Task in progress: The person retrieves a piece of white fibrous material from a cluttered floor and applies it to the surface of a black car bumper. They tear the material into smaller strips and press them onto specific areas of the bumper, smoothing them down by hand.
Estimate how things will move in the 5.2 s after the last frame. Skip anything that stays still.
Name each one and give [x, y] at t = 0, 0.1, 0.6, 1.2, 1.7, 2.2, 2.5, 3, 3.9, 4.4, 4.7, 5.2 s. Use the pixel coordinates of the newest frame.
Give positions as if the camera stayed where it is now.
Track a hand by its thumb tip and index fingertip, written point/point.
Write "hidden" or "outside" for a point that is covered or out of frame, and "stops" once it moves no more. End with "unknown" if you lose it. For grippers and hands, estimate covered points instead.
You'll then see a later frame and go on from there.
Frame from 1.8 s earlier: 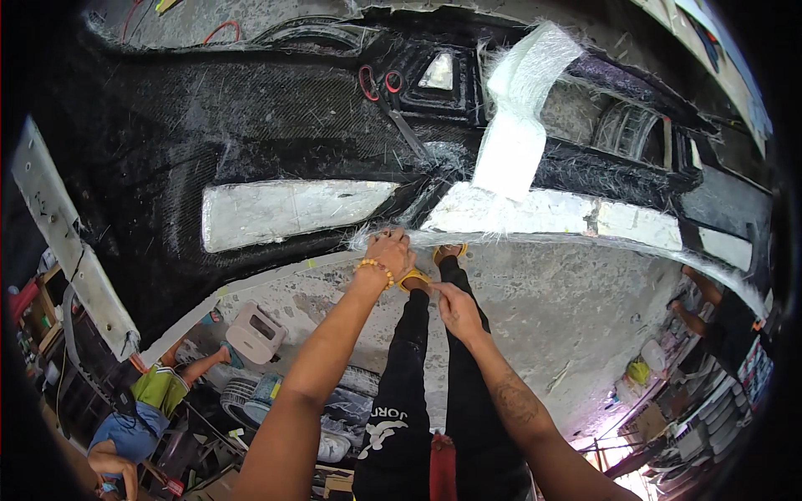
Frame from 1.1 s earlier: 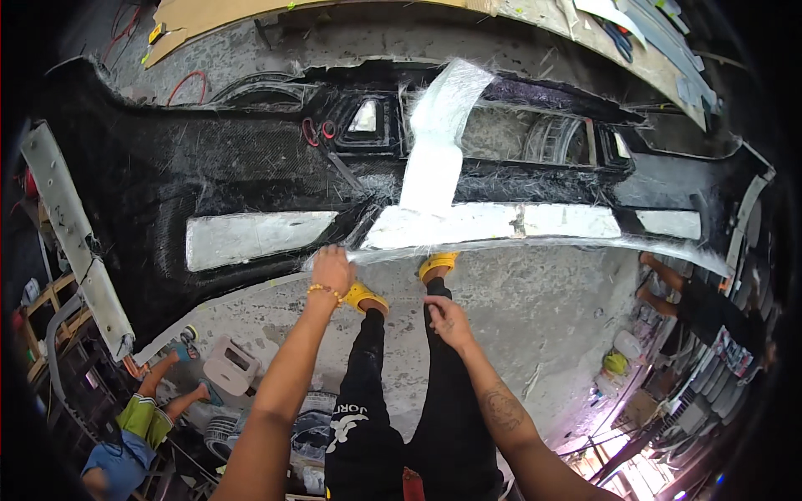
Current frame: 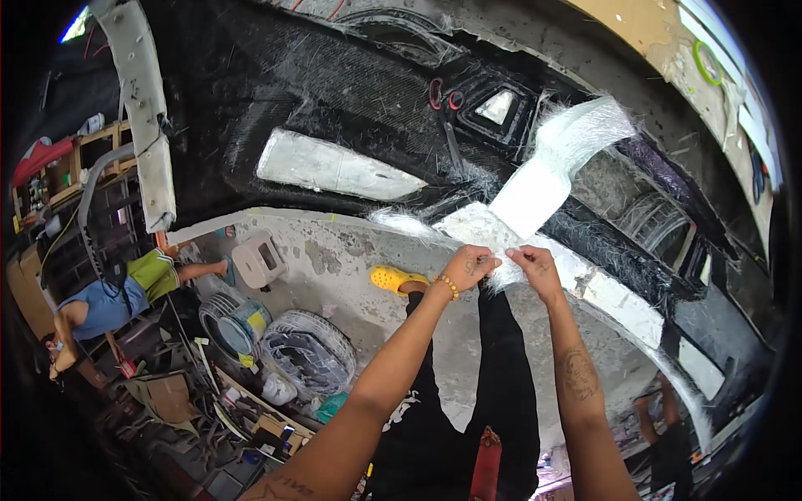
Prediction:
small white fiberglass tuft: [504, 271] [499, 266] [455, 252] [411, 244] [408, 230] [392, 225] [444, 245] [468, 234] [478, 227] [482, 229] [436, 218] [454, 232]
left hand: [500, 263]/[494, 267] [492, 262]/[486, 268] [434, 259]/[431, 255] [401, 243]/[400, 245] [400, 233]/[398, 233] [381, 229]/[375, 223] [434, 249]/[435, 233] [451, 238]/[448, 233] [472, 228]/[463, 221] [476, 230]/[471, 226] [428, 218]/[423, 213] [441, 230]/[435, 227]
right hand: [509, 252]/[511, 259] [501, 248]/[503, 254] [476, 236]/[473, 240] [495, 236]/[491, 240] [475, 236]/[476, 239] [507, 242]/[508, 242] [462, 237]/[466, 237] [497, 225]/[500, 226] [507, 222]/[505, 222] [500, 230]/[496, 227] [513, 224]/[508, 222] [482, 233]/[476, 228]

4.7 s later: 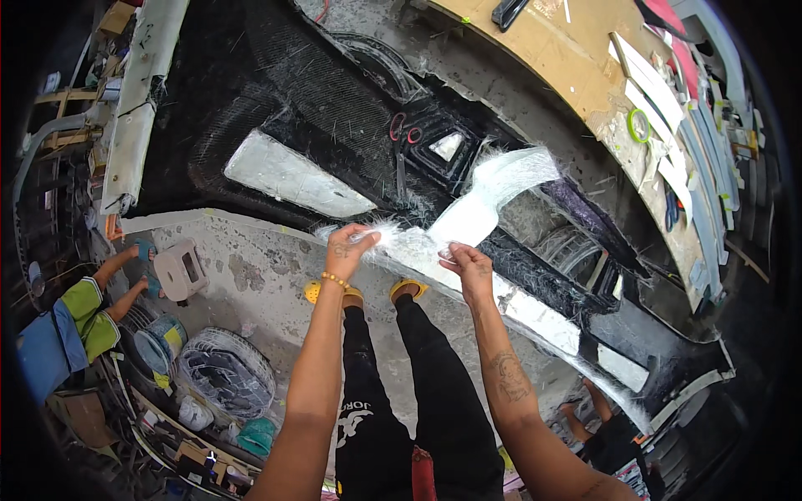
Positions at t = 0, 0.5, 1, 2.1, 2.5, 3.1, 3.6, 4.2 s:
small white fiberglass tuft: [386, 237] [401, 251] [381, 277] [324, 232] [327, 233] [322, 232] stops
left hand: [379, 237]/[373, 232] [391, 248]/[382, 246] [379, 274]/[374, 270] [317, 225]/[313, 221] [314, 224]/[308, 230] [307, 228]/[304, 225] [310, 238]/[316, 233] [326, 251]/[322, 243]
right hand: [453, 246]/[449, 245] [426, 253]/[420, 249] [391, 268]/[385, 265] [332, 235]/[335, 233] [334, 238]/[343, 236] [333, 247]/[326, 237] [331, 246]/[321, 236] [396, 333]/[390, 322]

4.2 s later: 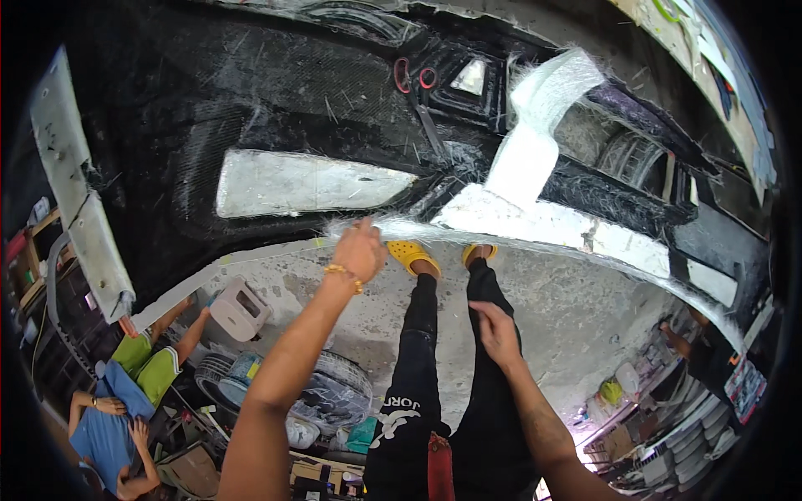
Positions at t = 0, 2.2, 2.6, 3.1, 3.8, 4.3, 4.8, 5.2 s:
large white fiberglass mat sheet: [535, 129] [560, 124] [570, 156] [546, 131] [561, 127] [561, 127] [581, 127] [584, 131]
torn white fiberglass mat piece: hidden hidden hidden [550, 241] [545, 289] [595, 267] [530, 224] [512, 245]
left hand: [378, 247]/[371, 239] [565, 88]/[546, 78] [571, 125]/[557, 121] [511, 205]/[511, 222] [555, 216]/[544, 226] [438, 154]/[431, 171] [554, 114]/[532, 96] [568, 85]/[558, 88]
right hand: [484, 315]/[475, 305] [574, 148]/[561, 154] [571, 83]/[574, 98] [536, 50]/[545, 63] [574, 203]/[569, 224] [629, 245]/[615, 259] [536, 182]/[541, 194] [531, 182]/[522, 192]

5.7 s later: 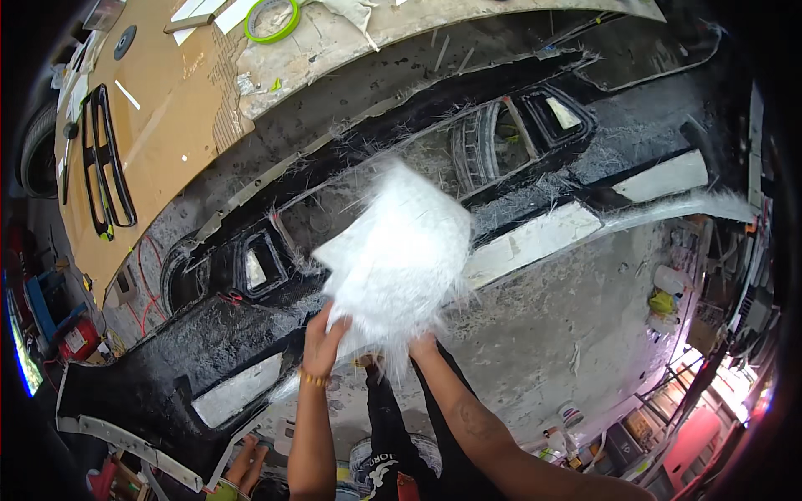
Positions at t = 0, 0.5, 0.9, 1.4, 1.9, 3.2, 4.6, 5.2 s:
torn white fiberglass mat piece: [399, 351] [399, 356] [370, 383] [306, 415] [294, 408] [349, 364] [388, 279] hidden
small white fiberglass tuft: hidden hidden hidden hidden hidden [269, 384] [301, 382] [304, 414]
left hand: [347, 321]/[347, 302] [355, 318]/[361, 323] [365, 373]/[360, 376] [289, 417]/[296, 414] [286, 413]/[287, 408] [263, 382]/[264, 378] [286, 385]/[288, 383] [294, 414]/[295, 410]
right hand: [384, 318]/[391, 302] [407, 314]/[411, 320] [350, 353]/[373, 347] [292, 398]/[315, 400] [282, 391]/[306, 394] [341, 344]/[366, 363] [382, 268]/[407, 266] [307, 412]/[303, 399]

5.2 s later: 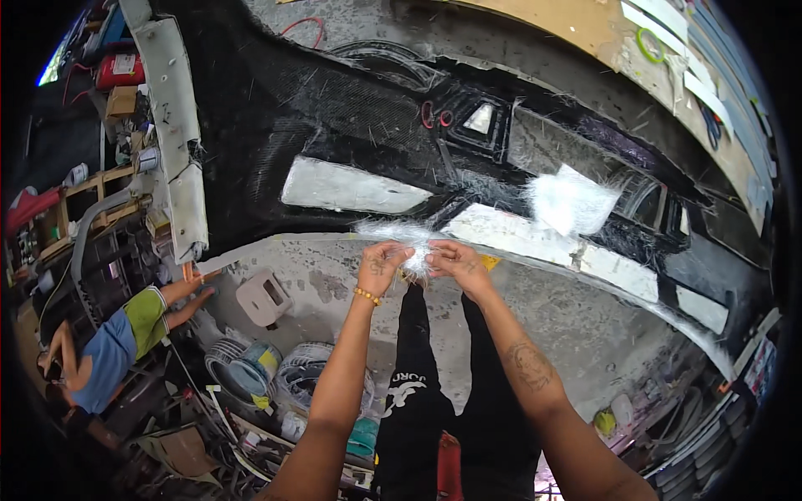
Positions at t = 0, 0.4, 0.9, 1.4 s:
small white fiberglass tuft: [417, 259] [388, 269] [370, 235] [371, 229]
left hand: [411, 251]/[407, 250] [383, 267]/[376, 263] [362, 228]/[359, 226] [359, 230]/[353, 225]
right hand: [432, 258]/[428, 246] [392, 265]/[391, 262] [375, 232]/[380, 227] [381, 230]/[387, 228]

